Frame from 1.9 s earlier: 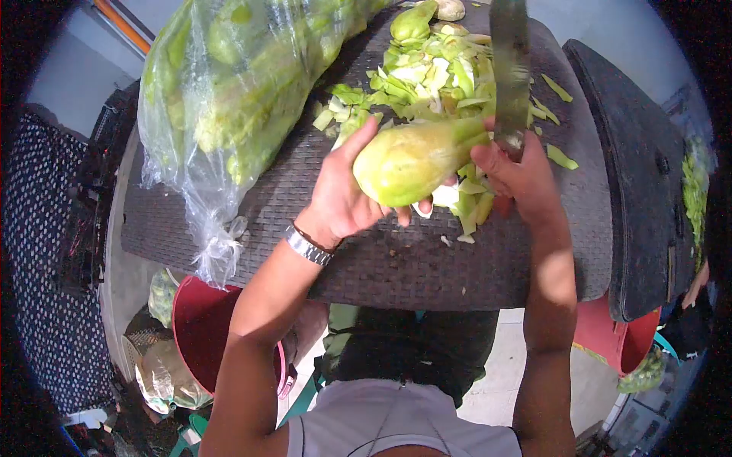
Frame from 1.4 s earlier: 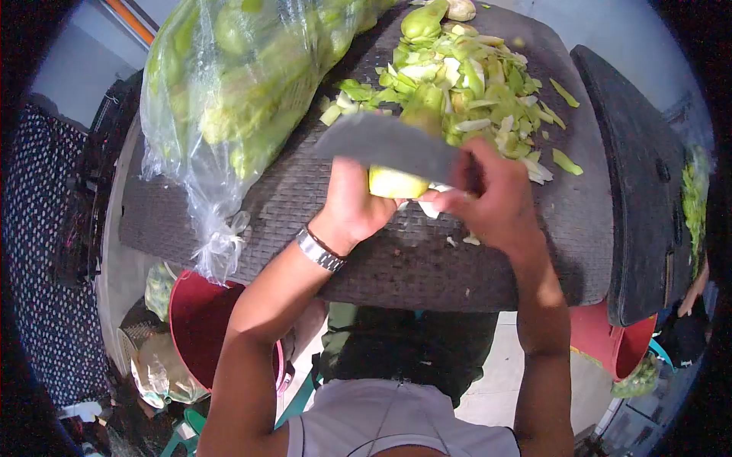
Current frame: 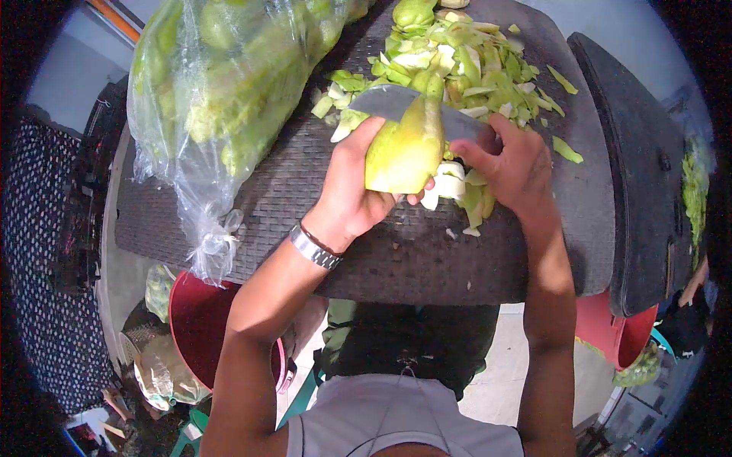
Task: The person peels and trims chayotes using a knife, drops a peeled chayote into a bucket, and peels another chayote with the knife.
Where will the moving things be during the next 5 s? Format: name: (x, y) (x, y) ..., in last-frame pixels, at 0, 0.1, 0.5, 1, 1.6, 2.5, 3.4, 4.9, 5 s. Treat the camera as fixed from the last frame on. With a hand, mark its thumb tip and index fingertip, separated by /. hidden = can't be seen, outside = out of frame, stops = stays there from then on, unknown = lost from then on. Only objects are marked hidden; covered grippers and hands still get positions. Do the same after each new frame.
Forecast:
large kitchen knife: (440, 118) (443, 119) (464, 68) (457, 73) (362, 182) (481, 87) (356, 196) (399, 136) (375, 174)
pale peeled chayote: (407, 149) (408, 147) (390, 129) (393, 134) (391, 130) (401, 141) (383, 125) (385, 132) (392, 122)
left hand: (378, 121)/(423, 130) (384, 116)/(427, 127) (364, 94)/(410, 108) (361, 97)/(400, 105) (360, 103)/(406, 107) (366, 105)/(422, 122) (345, 101)/(396, 105) (340, 103)/(388, 102) (352, 102)/(402, 105)
right hand: (445, 152)/(488, 149) (453, 145)/(493, 147) (480, 118)/(504, 141) (463, 125)/(497, 150) (392, 223)/(448, 185) (489, 139)/(520, 133) (385, 227)/(432, 189) (414, 179)/(461, 170) (399, 203)/(453, 183)

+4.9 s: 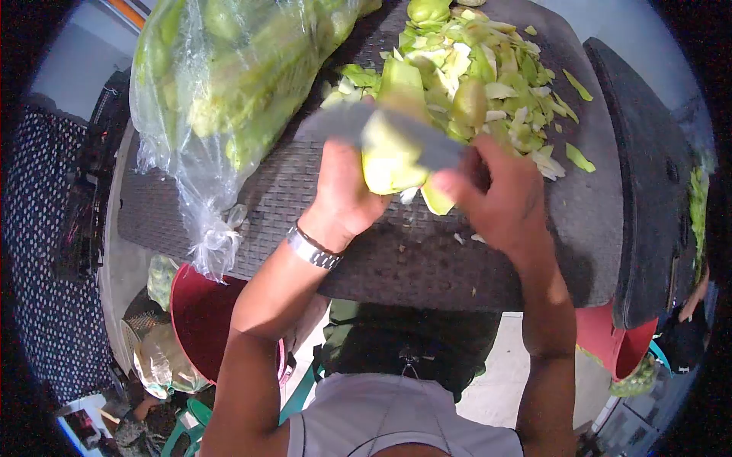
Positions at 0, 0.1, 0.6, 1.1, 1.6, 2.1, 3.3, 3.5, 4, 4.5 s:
large kitchen knife: (412, 137) (385, 176) (412, 142) (417, 127) (459, 127) (462, 130) (487, 66) (467, 74) (424, 125) (422, 133)
pale peeled chayote: (397, 131) (405, 121) (419, 150) (425, 144) (417, 146) (420, 155) (420, 138) (414, 134) (419, 147) (426, 159)
left hand: (351, 99)/(402, 100) (364, 99)/(416, 104) (372, 106)/(427, 118) (385, 116)/(435, 118) (432, 176)/(446, 143) (429, 175)/(445, 159) (426, 166)/(431, 128) (420, 155)/(427, 128) (415, 151)/(422, 127) (427, 180)/(432, 152)
right hand: (426, 183)/(473, 175) (409, 207)/(465, 188) (440, 180)/(486, 159) (451, 163)/(490, 159) (472, 154)/(508, 148) (469, 153)/(490, 139) (487, 120)/(518, 148) (475, 127)/(506, 152) (449, 180)/(487, 170) (463, 176)/(488, 163)

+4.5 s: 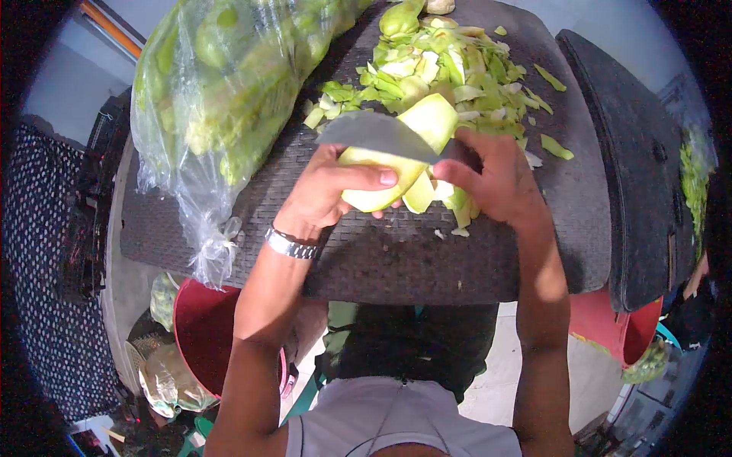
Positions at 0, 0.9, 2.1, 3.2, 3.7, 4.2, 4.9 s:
large kitchen knife: (391, 137) (386, 125) (506, 168) (540, 46) (507, 57) (459, 174) (425, 42)
pale peeled chayote: (391, 158) (379, 154) (464, 6) (441, 9) stops
pile of chayote peels: (448, 85) (448, 85) (448, 85) (448, 85) (448, 85) (448, 85) (442, 61)
left hand: (395, 177)/(401, 154) (398, 168)/(397, 137) (465, 18)/outside (451, 110)/(459, 88) (447, 165)/(420, 121) (407, 213)/(400, 176) (424, 89)/(417, 74)
right hand: (429, 170)/(457, 159) (413, 161)/(451, 159) (514, 227)/(535, 231) (528, 66)/(543, 80) (520, 103)/(537, 110) (471, 230)/(515, 201) (435, 89)/(477, 61)

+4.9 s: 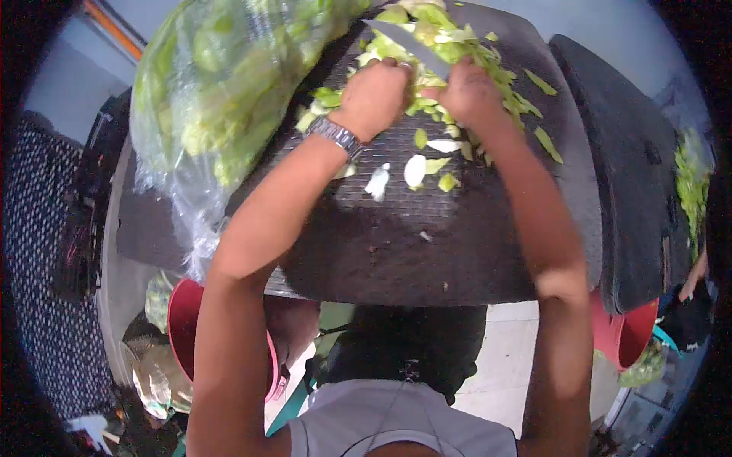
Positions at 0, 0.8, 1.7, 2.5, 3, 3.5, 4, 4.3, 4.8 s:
large kitchen knife: (414, 48) (519, 70) (508, 75) (490, 72) (441, 50) (365, 154) (365, 142) (429, 70) (429, 79)
green ridged chayote: hidden hidden (162, 199) (200, 204) (369, 172) (408, 132) (408, 159) (424, 167) (379, 137)
left hand: (412, 94)/(405, 79) (166, 163)/(163, 146) (159, 192)/(156, 179) (207, 205)/(194, 189) (404, 214)/(363, 136) (431, 185)/(416, 127) (413, 196)/(419, 150) (433, 209)/(418, 139) (350, 98)/(378, 105)
right hand: (424, 95)/(466, 66) (521, 118)/(536, 113) (511, 120)/(526, 116) (506, 123)/(518, 119) (451, 113)/(477, 110) (402, 194)/(432, 104) (410, 182)/(432, 124) (463, 112)/(463, 114) (468, 114)/(468, 114)

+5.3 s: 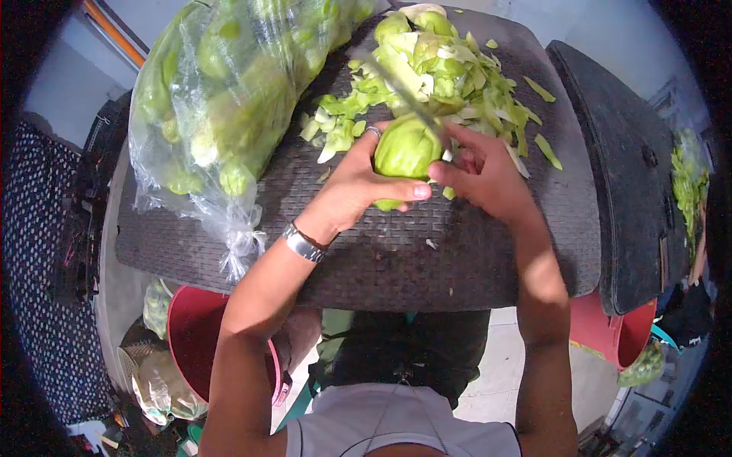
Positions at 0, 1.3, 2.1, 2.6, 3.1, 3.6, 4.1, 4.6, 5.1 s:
large kitchen knife: (407, 98) (447, 91) (443, 111) (396, 170) (389, 183) (425, 99) (375, 190) (367, 202) (388, 162)
green ridged chayote: (405, 158) (405, 156) (399, 162) (404, 148) (406, 150) (399, 148) (403, 153) (401, 156) (394, 172)
left hand: (429, 189)/(412, 136) (427, 191)/(397, 133) (398, 146)/(412, 141) (415, 196)/(401, 131) (419, 192)/(400, 129) (396, 154)/(404, 125) (356, 118)/(427, 141) (360, 116)/(430, 133) (353, 123)/(418, 157)
right hand: (430, 163)/(437, 138) (477, 124)/(499, 149) (478, 119)/(488, 146) (419, 201)/(458, 172) (422, 220)/(459, 179) (451, 136)/(471, 149) (401, 221)/(450, 177) (394, 225)/(449, 182) (425, 189)/(460, 162)

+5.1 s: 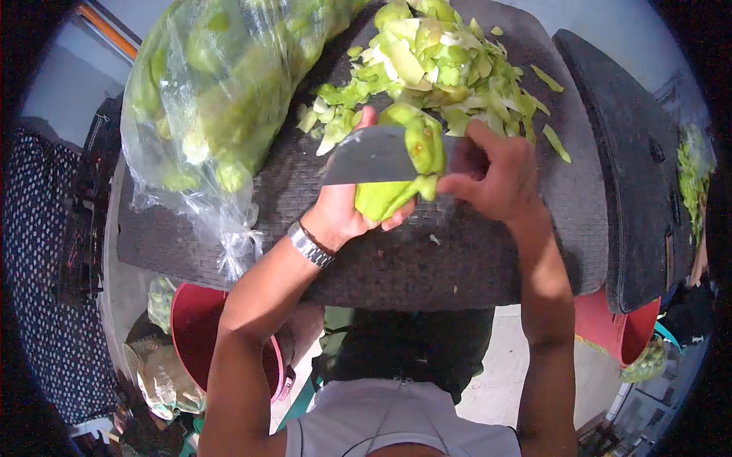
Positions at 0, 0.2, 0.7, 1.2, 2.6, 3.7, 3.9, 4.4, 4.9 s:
large kitchen knife: (389, 155) (452, 91) (382, 157) (408, 63) (366, 185) (395, 148) (468, 98) (377, 143) (374, 155)
green ridged chayote: (395, 166) (408, 174) (398, 158) (410, 123) (401, 140) (399, 162) (392, 159) (387, 142) (395, 136)
left hand: (351, 114)/(420, 150) (364, 119)/(433, 153) (355, 123)/(412, 146) (369, 120)/(406, 106) (364, 116)/(410, 121) (358, 121)/(392, 121) (371, 113)/(406, 122) (344, 119)/(374, 118) (353, 131)/(383, 122)
right hand: (428, 185)/(466, 155) (474, 120)/(499, 138) (416, 189)/(458, 170) (425, 177)/(446, 156) (401, 213)/(448, 172) (424, 177)/(471, 152) (474, 121)/(511, 122) (398, 183)/(448, 165) (401, 190)/(449, 165)

